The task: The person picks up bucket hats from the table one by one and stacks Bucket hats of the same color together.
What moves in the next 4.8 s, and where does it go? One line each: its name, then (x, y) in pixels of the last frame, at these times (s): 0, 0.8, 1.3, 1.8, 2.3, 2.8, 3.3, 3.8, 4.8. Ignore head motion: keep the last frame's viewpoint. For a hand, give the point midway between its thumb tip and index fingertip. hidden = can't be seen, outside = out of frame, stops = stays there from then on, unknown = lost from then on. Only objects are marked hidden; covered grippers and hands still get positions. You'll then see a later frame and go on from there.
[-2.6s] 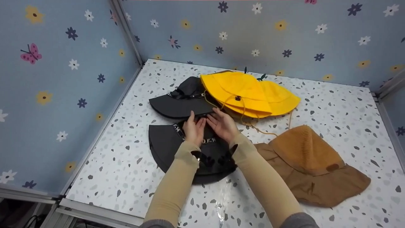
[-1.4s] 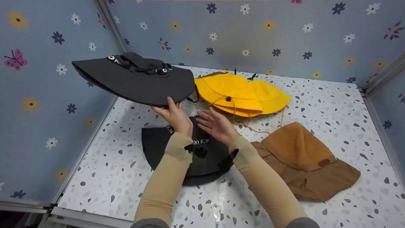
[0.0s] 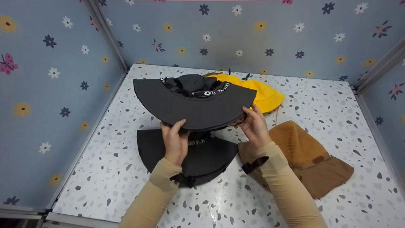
black bucket hat with lettered band: (194, 101) (201, 124) (193, 138) (189, 142) (187, 144) (185, 146) (181, 145) (181, 144) (181, 142)
left hand: (171, 112) (156, 119) (137, 126) (139, 131) (135, 133) (133, 137) (130, 135) (129, 136) (133, 135)
right hand: (239, 99) (248, 115) (236, 122) (231, 131) (227, 137) (222, 142) (217, 143) (219, 142) (218, 139)

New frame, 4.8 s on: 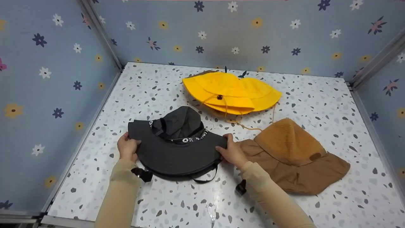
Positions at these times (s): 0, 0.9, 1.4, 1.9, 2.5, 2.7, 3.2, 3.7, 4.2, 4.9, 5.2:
brown bucket hat with knit crown: hidden hidden hidden hidden hidden hidden hidden (221, 112) (219, 109) (203, 98) (197, 96)
left hand: (129, 135) (132, 134) (135, 130) (158, 114) (198, 105) (202, 105) (202, 101) (205, 99) (207, 97) (196, 94) (190, 95)
right hand: (215, 138) (215, 139) (215, 139) (219, 117) (229, 105) (232, 103) (234, 103) (237, 102) (239, 99) stops

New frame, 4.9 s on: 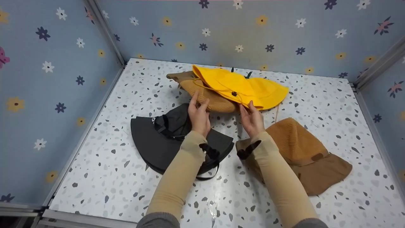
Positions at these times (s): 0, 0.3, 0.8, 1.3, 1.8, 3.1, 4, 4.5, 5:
brown bucket hat with knit crown: (206, 96) (200, 94) (195, 96) (195, 91) (207, 93) (224, 115) (226, 110) (232, 98) (242, 99)
yellow bucket hat with drawstring: (229, 87) (229, 89) (228, 92) (208, 85) stops
left hand: (199, 92) (193, 93) (183, 91) (173, 85) (174, 86) (188, 90) (188, 89) (195, 89) (198, 102)
right hand: (245, 98) (245, 100) (242, 101) (233, 106) (236, 103) (241, 105) (241, 104) (249, 99) (259, 104)

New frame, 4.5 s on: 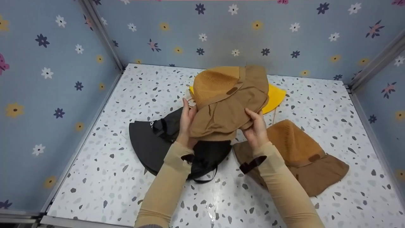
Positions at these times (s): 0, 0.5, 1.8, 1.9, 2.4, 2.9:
brown bucket hat with knit crown: (229, 101) (239, 102) (234, 110) (234, 110) (239, 114) (243, 116)
left hand: (193, 93) (195, 106) (202, 109) (202, 109) (203, 111) (205, 113)
right hand: (246, 102) (255, 107) (260, 113) (264, 114) (270, 115) (272, 119)

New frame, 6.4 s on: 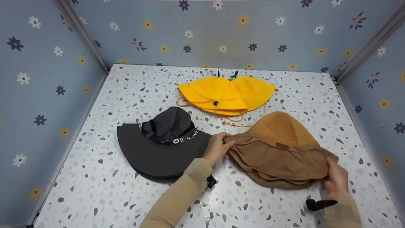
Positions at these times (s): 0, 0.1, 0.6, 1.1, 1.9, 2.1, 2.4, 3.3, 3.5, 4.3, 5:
left hand: (230, 135) (230, 135) (241, 131) (260, 136) (259, 140) (258, 141) (258, 142) (256, 139) (250, 129) (204, 103) (199, 96)
right hand: (319, 152) (320, 152) (317, 138) (286, 130) (282, 133) (281, 133) (280, 134) (278, 135) (278, 134) (282, 128) (253, 102)

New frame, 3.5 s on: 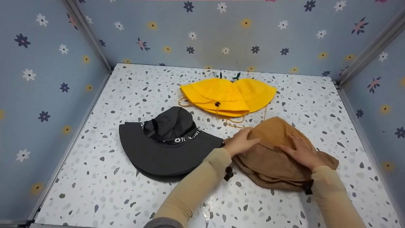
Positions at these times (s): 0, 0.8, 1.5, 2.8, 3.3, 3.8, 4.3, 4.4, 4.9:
yellow bucket hat with drawstring: (215, 97) (215, 97) (216, 96) (214, 95) (215, 96) (216, 97) (218, 97) (218, 97) (230, 92)
left hand: (251, 130) (206, 104) (201, 97) (199, 95) (201, 98) (202, 101) (200, 102) (197, 103) (197, 98)
right hand: (279, 136) (283, 130) (255, 103) (243, 103) (240, 100) (237, 99) (238, 98) (240, 98) (255, 94)

